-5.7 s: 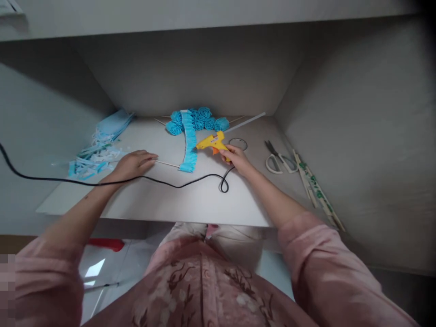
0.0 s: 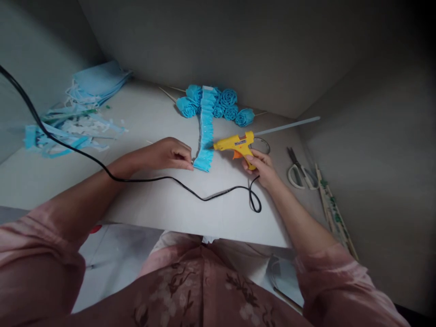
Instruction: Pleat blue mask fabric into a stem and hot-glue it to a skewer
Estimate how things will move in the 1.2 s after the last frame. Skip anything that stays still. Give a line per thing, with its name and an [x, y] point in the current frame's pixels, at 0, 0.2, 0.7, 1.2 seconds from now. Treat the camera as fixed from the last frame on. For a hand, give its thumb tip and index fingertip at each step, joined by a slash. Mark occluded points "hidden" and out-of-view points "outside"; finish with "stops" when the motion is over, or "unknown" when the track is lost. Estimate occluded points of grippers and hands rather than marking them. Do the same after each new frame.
left hand: [194, 169]/[184, 171] [188, 159]/[184, 157] [177, 153]/[176, 155] [181, 154]/[176, 157]

